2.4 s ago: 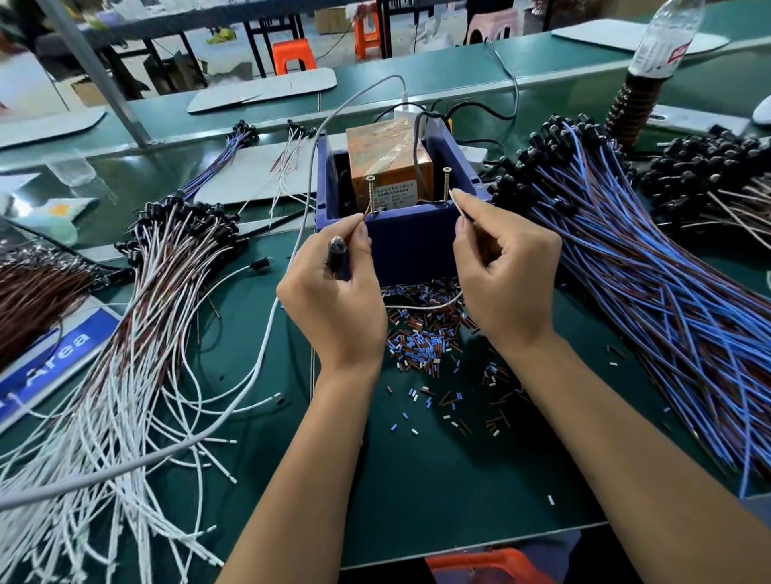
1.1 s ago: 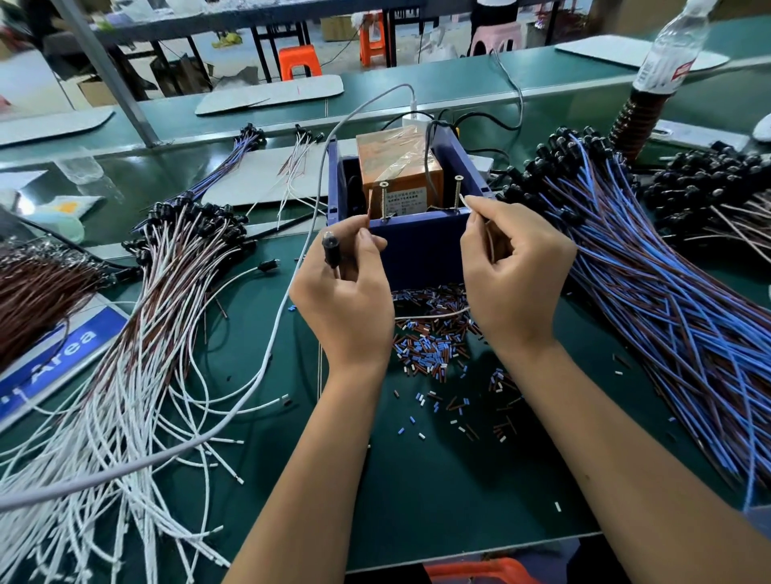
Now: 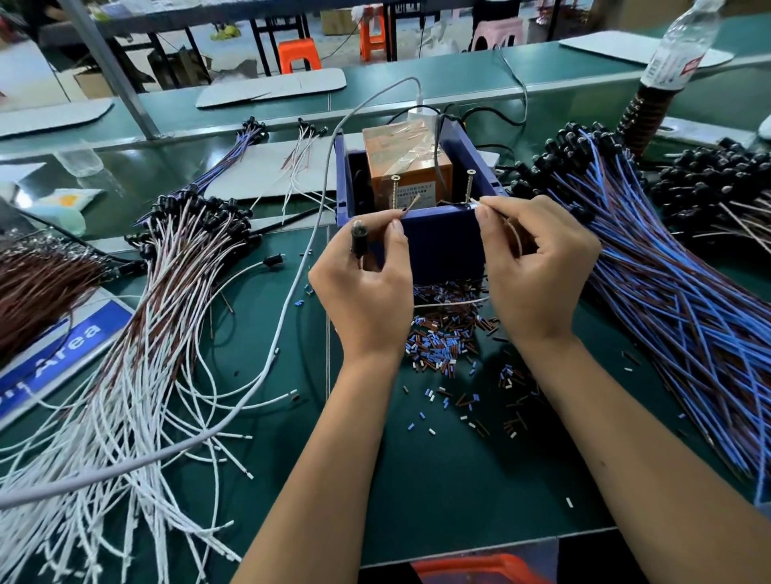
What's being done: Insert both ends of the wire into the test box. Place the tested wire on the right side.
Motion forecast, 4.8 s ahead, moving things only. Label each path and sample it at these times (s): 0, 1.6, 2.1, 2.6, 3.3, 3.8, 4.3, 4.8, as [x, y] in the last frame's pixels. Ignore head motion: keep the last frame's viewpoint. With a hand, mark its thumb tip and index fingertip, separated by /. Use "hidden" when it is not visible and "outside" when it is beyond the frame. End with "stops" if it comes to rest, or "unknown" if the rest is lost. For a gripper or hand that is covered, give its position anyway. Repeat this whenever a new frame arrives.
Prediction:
white and brown wire with black bulb socket: [431, 306] [366, 161] [300, 104] [268, 77] [267, 145] hidden hidden hidden
white and brown wire with black bulb socket: [201, 315] [201, 315] [201, 315] [201, 315] [201, 315] [242, 291] [276, 271] [302, 182]
right hand: [498, 199]/[491, 202] [523, 19]/[520, 35] unknown

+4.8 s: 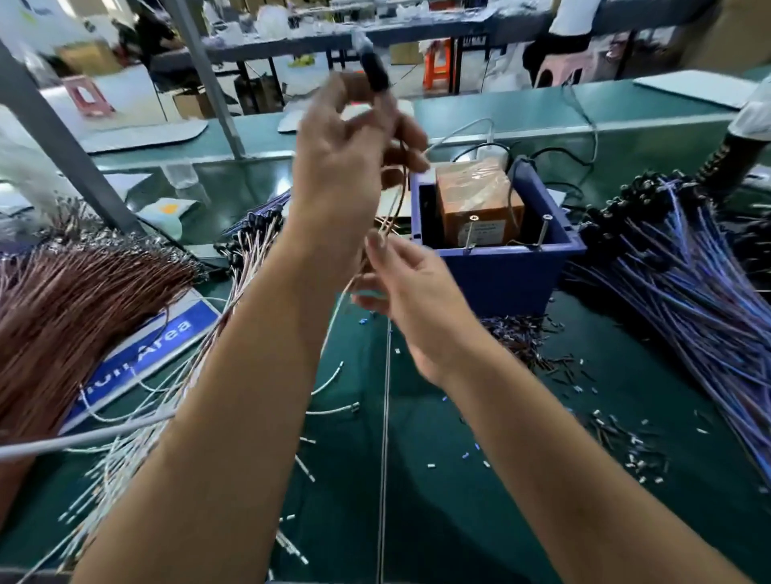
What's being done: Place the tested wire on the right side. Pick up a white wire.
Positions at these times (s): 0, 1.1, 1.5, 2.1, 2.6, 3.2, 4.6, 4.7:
white and brown wire with black bulb socket: [393, 219] [490, 309] [525, 312] [528, 303] [526, 313] [490, 349] [518, 366] [524, 386]
left hand: [383, 105]/[392, 111] [478, 319]/[486, 322] [480, 315]/[485, 327] [485, 317]/[486, 330] [466, 305]/[475, 326] [485, 307]/[504, 304] [488, 308]/[506, 322] [487, 301]/[501, 315]
right hand: [369, 241]/[346, 271] [517, 294]/[518, 300] [574, 267]/[568, 274] [624, 253]/[568, 272] [671, 257]/[644, 261] [523, 297]/[522, 341] [542, 283]/[536, 306] [516, 301]/[508, 337]

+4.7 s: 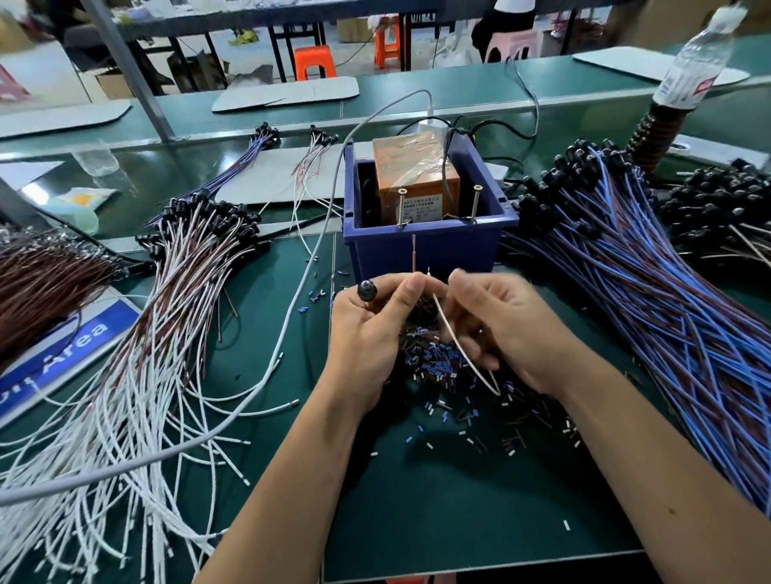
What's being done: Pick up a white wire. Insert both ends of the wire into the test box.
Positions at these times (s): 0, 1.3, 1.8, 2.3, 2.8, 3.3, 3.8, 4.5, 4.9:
white and brown wire with black bulb socket: [470, 361] [435, 322] [437, 323] [441, 311] [444, 311] [444, 311] [618, 311] outside outside
left hand: [421, 278]/[438, 292] [378, 252]/[389, 236] [383, 250]/[391, 230] [388, 240]/[396, 233] [385, 239]/[395, 229] [381, 239]/[391, 231] [598, 181]/[628, 177] outside outside
right hand: [449, 275]/[444, 314] [495, 239]/[485, 224] [495, 244]/[484, 224] [500, 228]/[485, 222] [507, 213]/[492, 212] [501, 214]/[489, 209] [730, 184]/[708, 184] outside outside

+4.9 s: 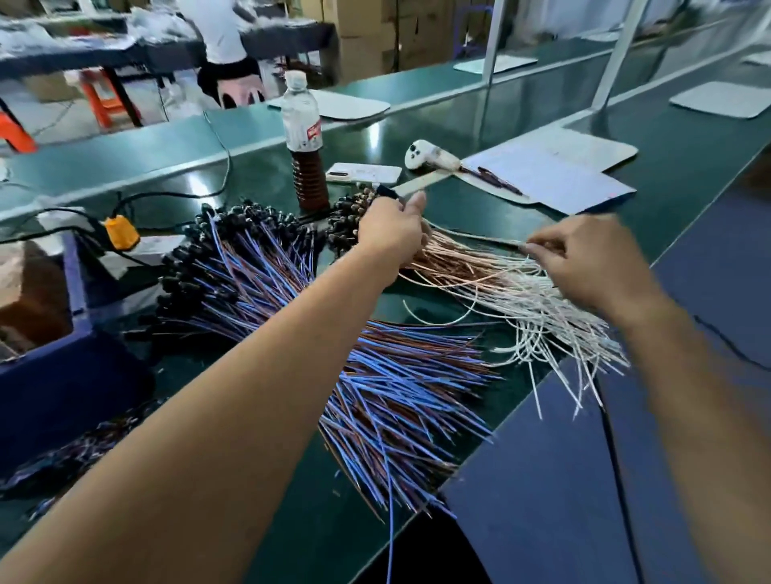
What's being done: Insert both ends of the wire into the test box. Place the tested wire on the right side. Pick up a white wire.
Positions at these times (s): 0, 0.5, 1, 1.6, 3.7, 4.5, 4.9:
white and brown wire with black bulb socket: hidden hidden hidden hidden hidden [31, 453] [47, 460]
left hand: [416, 199]/[426, 234] [414, 211]/[405, 232] [318, 275]/[318, 301] outside unknown
right hand: [524, 247]/[526, 247] [473, 259]/[472, 251] [327, 312]/[338, 315] outside unknown

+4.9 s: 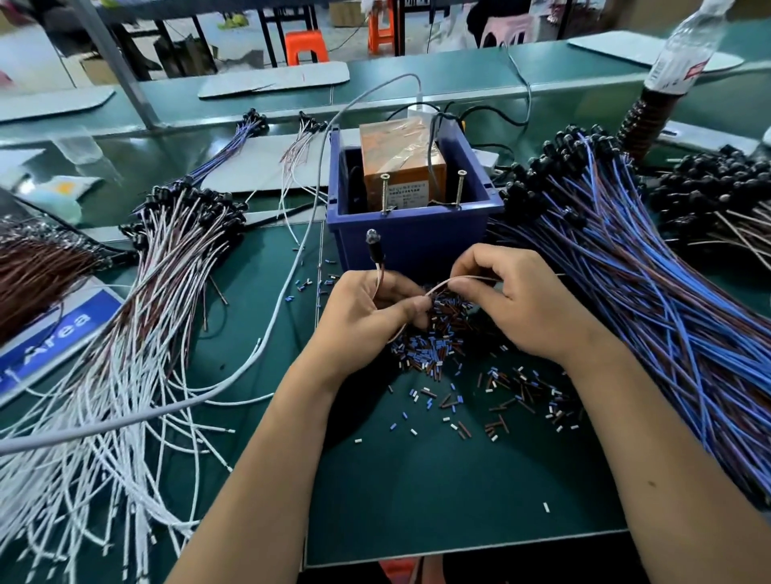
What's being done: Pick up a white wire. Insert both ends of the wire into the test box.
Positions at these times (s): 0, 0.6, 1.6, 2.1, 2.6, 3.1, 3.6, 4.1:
white and brown wire with black bulb socket: [434, 289] [422, 260] [437, 289] [425, 291] [437, 305] [424, 281] [441, 303] [412, 244]
left hand: [423, 304]/[425, 310] [389, 277]/[406, 266] [428, 284]/[431, 294] [418, 281]/[434, 293] [433, 293]/[448, 307] [418, 274]/[429, 290] [432, 284]/[431, 291] [366, 223]/[369, 225]
right hand: [451, 281]/[454, 289] [514, 284]/[487, 276] [425, 286]/[433, 337] [439, 267]/[416, 276] [458, 251]/[458, 262] [438, 259]/[423, 269] [472, 239]/[466, 249] [493, 205]/[482, 202]

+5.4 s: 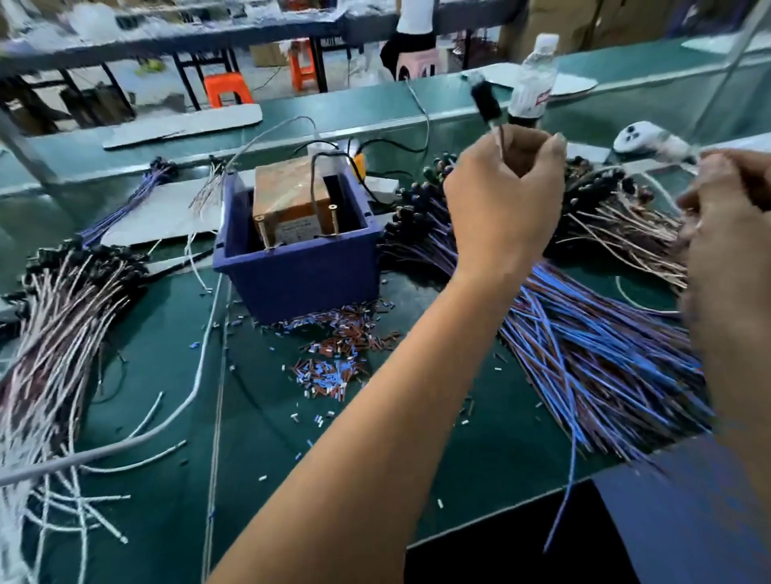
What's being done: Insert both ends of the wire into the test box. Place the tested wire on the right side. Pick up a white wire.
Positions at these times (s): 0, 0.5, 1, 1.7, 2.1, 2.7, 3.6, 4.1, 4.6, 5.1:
white and brown wire with black bulb socket: [608, 170] outside [767, 187] [712, 240] hidden hidden hidden hidden hidden hidden
white and brown wire with black bulb socket: hidden hidden hidden hidden hidden hidden [135, 325] [69, 140] [287, 322] [258, 293]
left hand: [544, 144]/[547, 160] [724, 151]/outside [673, 126]/[680, 171] [662, 174]/[646, 222] [446, 279]/[429, 306] [104, 319]/[99, 317] [129, 271]/[117, 273] unknown
right hand: [706, 145]/[676, 165] outside outside [749, 259]/outside [446, 275]/[442, 274] [126, 358]/[126, 372] [108, 337]/[108, 359] [93, 165]/[67, 203] [324, 261]/[322, 269] [302, 303]/[299, 314]

